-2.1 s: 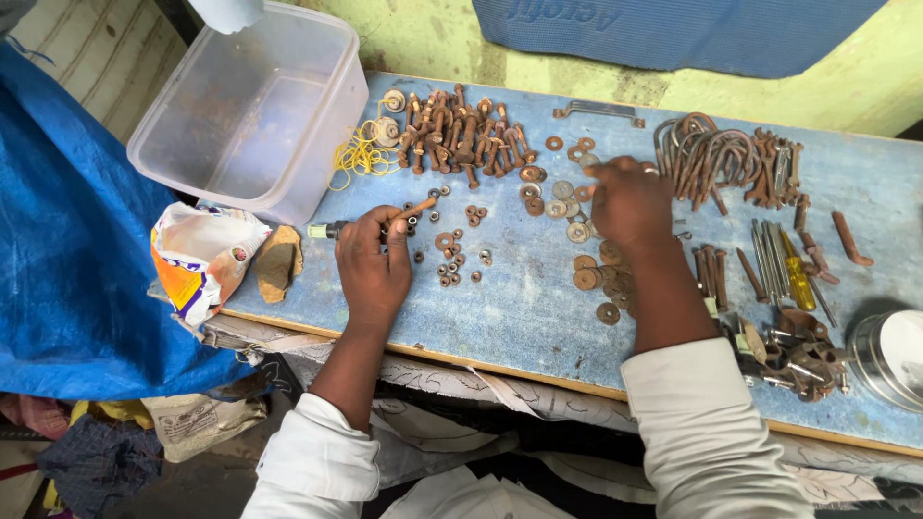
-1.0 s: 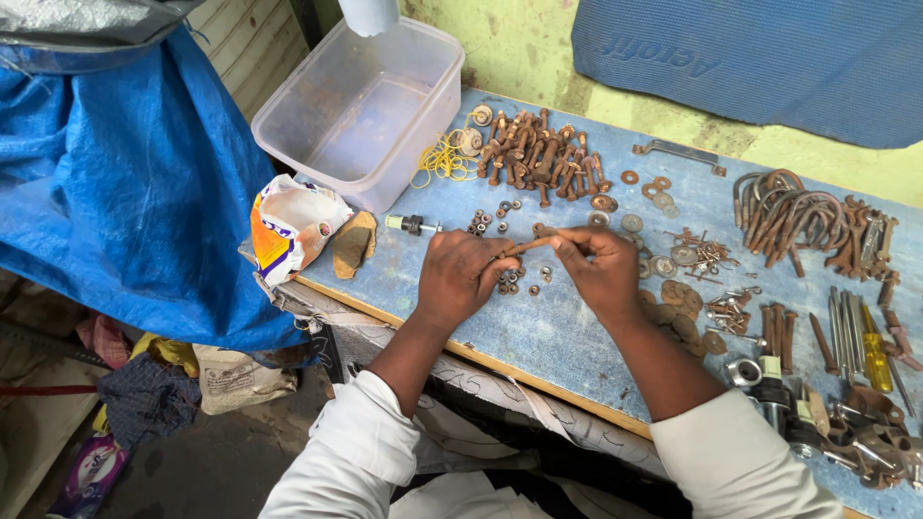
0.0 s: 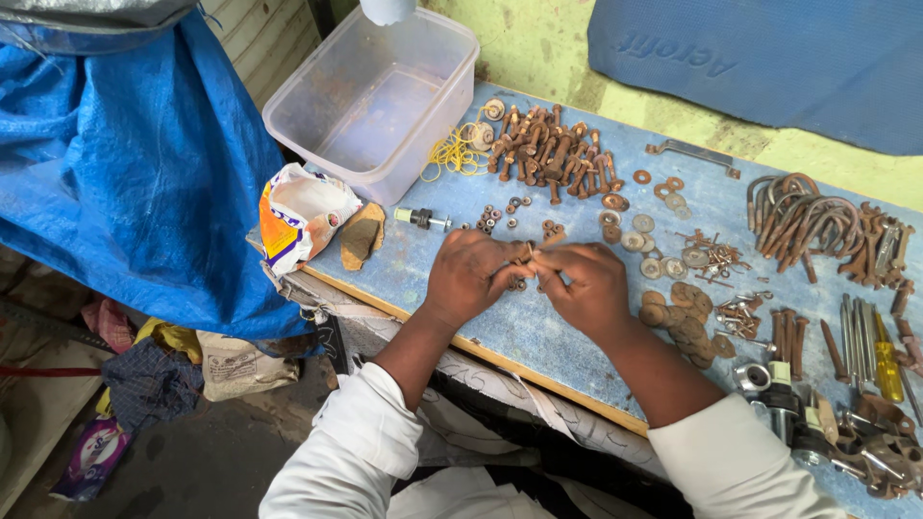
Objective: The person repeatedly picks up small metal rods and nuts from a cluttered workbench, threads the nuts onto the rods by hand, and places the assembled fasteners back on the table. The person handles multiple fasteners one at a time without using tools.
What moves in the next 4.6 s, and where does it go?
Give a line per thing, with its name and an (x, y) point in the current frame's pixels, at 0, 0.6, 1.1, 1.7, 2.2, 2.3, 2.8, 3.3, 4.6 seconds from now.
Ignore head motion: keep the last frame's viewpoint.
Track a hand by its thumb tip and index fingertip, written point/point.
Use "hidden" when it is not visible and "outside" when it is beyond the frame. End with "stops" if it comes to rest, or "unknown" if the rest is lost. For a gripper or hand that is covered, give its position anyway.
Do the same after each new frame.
long rusty bolt: (522, 257) (484, 202) (459, 202) (427, 190) (452, 192) (458, 195) (510, 229) (522, 243) (523, 251)
rusty washer: (529, 254) (471, 209) (448, 210) (421, 201) (441, 202) (447, 205) (495, 231) (506, 243) (512, 250)
small metal nut: hidden hidden hidden hidden hidden hidden (549, 223) (552, 242) (547, 252)
left hand: (527, 275)/(521, 249) (468, 218)/(475, 204) (445, 219)/(449, 201) (411, 212)/(425, 200) (433, 211)/(442, 194) (442, 212)/(448, 195) (486, 240)/(489, 221) (501, 254)/(502, 233) (506, 256)/(507, 241)
right hand: (541, 268)/(541, 257) (566, 259)/(557, 252) (530, 292)/(527, 267) (561, 255)/(563, 234) (510, 215)/(501, 204) (504, 211)/(487, 210) (557, 230)/(552, 212) (554, 254)/(555, 234) (544, 265)/(549, 240)

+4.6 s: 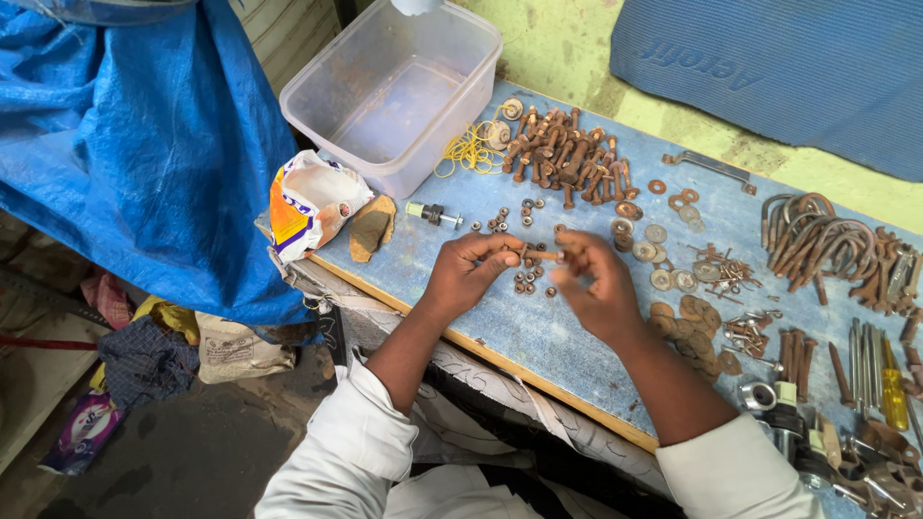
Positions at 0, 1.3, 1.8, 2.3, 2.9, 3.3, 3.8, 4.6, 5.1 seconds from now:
long rusty bolt: (535, 255) (536, 256) (535, 258) (520, 206) hidden hidden hidden hidden hidden
left hand: (517, 260)/(519, 244) (516, 262)/(519, 247) (515, 263)/(518, 248) (527, 220)/(523, 202) (549, 225)/(543, 205) (536, 281)/(515, 239) (461, 235)/(467, 228) (541, 281)/(523, 225) (538, 281)/(518, 229)
right hand: (556, 272)/(562, 245) (558, 274)/(561, 267) (552, 278)/(552, 255) (549, 272)/(568, 284) (552, 277)/(571, 288) (561, 267)/(576, 280) (580, 256)/(591, 269) (636, 262)/(656, 254) outside

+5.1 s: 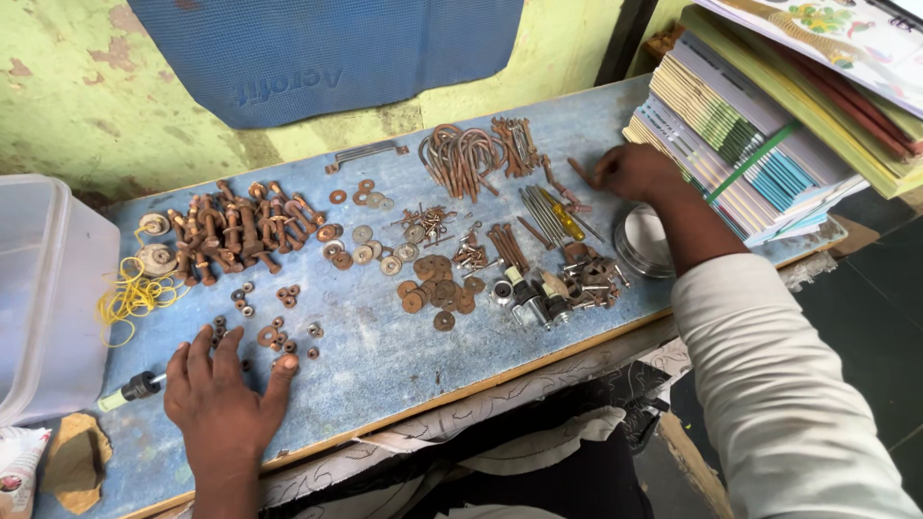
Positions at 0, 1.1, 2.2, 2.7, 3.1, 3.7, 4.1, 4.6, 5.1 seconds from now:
rusty bolt with nut: (562, 192) hidden (262, 339) (246, 347) (189, 357) hidden hidden hidden hidden
short rusty bolt: (547, 169) (547, 169) (547, 169) (547, 169) (547, 169) (547, 169) (547, 169) (547, 169) (481, 198)
left hand: (292, 360)/(233, 332) (297, 359)/(230, 326) (260, 370)/(242, 350) (250, 366)/(240, 345) (214, 363)/(192, 344) (254, 238)/(217, 217) (261, 299)/(236, 281) (323, 347)/(276, 316) (329, 347)/(285, 319)
right hand: (599, 181)/(598, 177) (516, 202)/(511, 194) (286, 330)/(280, 308) (288, 329)/(283, 325) (310, 278)/(311, 277) (297, 338)/(294, 334) (289, 316)/(291, 313) (462, 140)/(467, 131) (552, 174)/(577, 168)

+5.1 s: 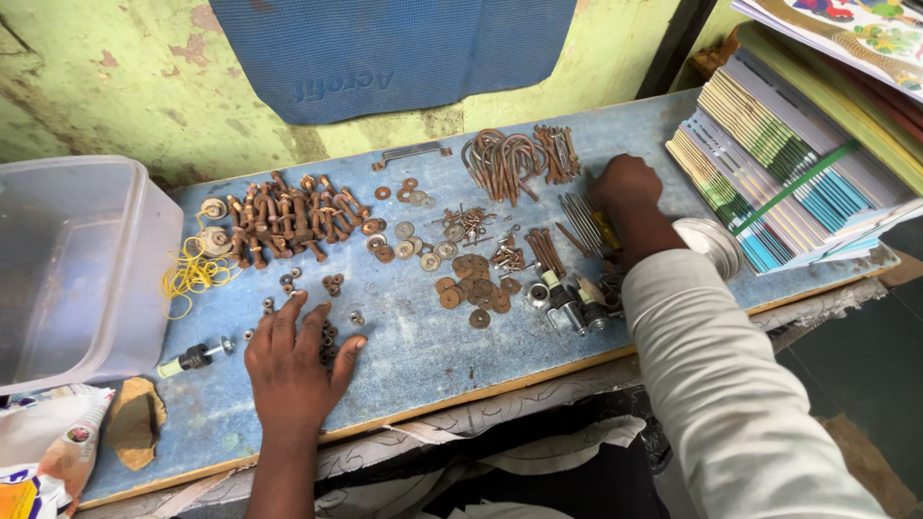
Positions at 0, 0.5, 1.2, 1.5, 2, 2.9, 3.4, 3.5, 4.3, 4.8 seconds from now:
short rusty bolt: (520, 205) (438, 234) (282, 288) hidden hidden hidden hidden hidden hidden hidden
thick rusty bolt with fittings: (630, 192) (630, 192) (630, 192) (630, 192) (630, 192) (620, 182) (543, 146) (437, 200) (248, 243) hidden
left hand: (361, 338)/(322, 307) (358, 347)/(313, 310) (296, 284)/(287, 278) (288, 201)/(270, 192) (345, 313)/(304, 289) (373, 321)/(329, 291) (378, 322)/(334, 285) (374, 319)/(338, 282) (226, 234)/(245, 222) (253, 202)/(231, 207)
right hand: (589, 184)/(615, 180) (451, 239)/(446, 229) (365, 299)/(368, 290) (362, 307)/(366, 302) (354, 305)/(362, 299) (620, 196)/(625, 197) (552, 169)/(550, 152) (454, 228)/(448, 203) (357, 325)/(359, 296) (352, 337)/(357, 314)

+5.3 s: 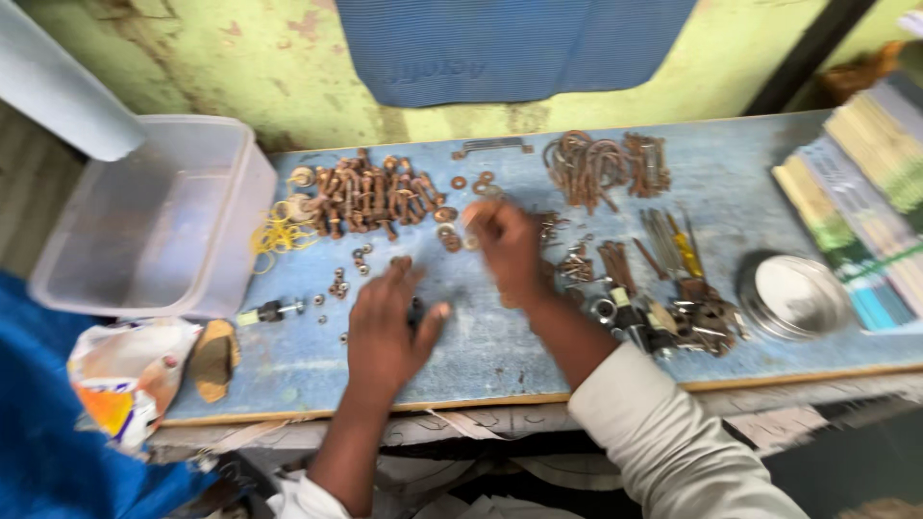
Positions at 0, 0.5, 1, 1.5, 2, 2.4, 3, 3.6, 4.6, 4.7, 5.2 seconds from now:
rusty U-bolt: hidden hidden (494, 98) (276, 308) (305, 309) (324, 310) (336, 310) stops
left hand: (443, 307)/(417, 270) (463, 346)/(437, 328) (411, 339)/(381, 314) (254, 326)/(263, 320) (281, 322)/(284, 321) (299, 319)/(299, 318) (314, 320)/(311, 320) stops
right hand: (467, 219)/(469, 218) (585, 187)/(615, 182) (527, 160)/(532, 160) (346, 280)/(341, 268) (360, 269)/(345, 256) (389, 290)/(381, 277) (381, 296)/(373, 285) (375, 297)/(369, 288) (386, 287)/(374, 279) (383, 291)/(373, 283) (378, 297)/(369, 283)

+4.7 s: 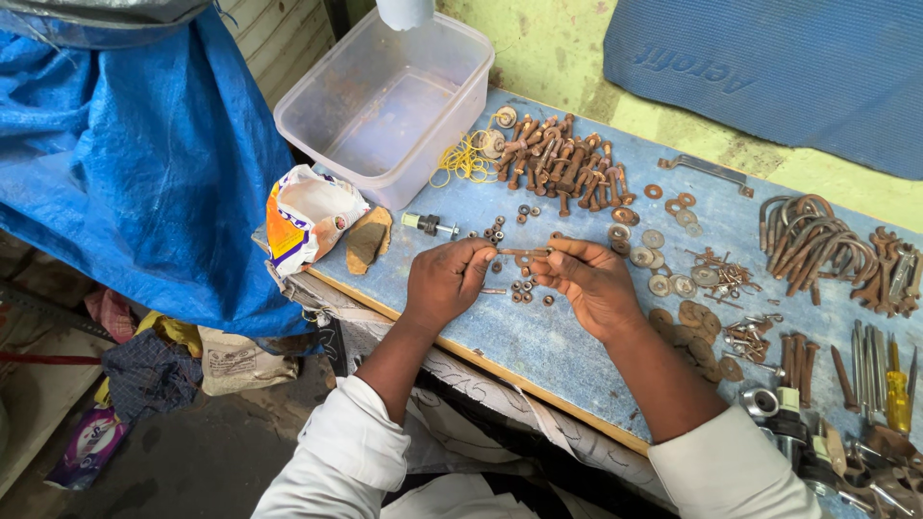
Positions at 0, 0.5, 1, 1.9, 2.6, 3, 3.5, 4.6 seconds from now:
right hand: (560, 257)/(549, 245) (552, 260)/(546, 244) (549, 263)/(546, 246) (546, 265)/(546, 248) (543, 266)/(546, 248) (547, 266)/(547, 248) (544, 266)/(546, 252) (542, 272)/(547, 261)

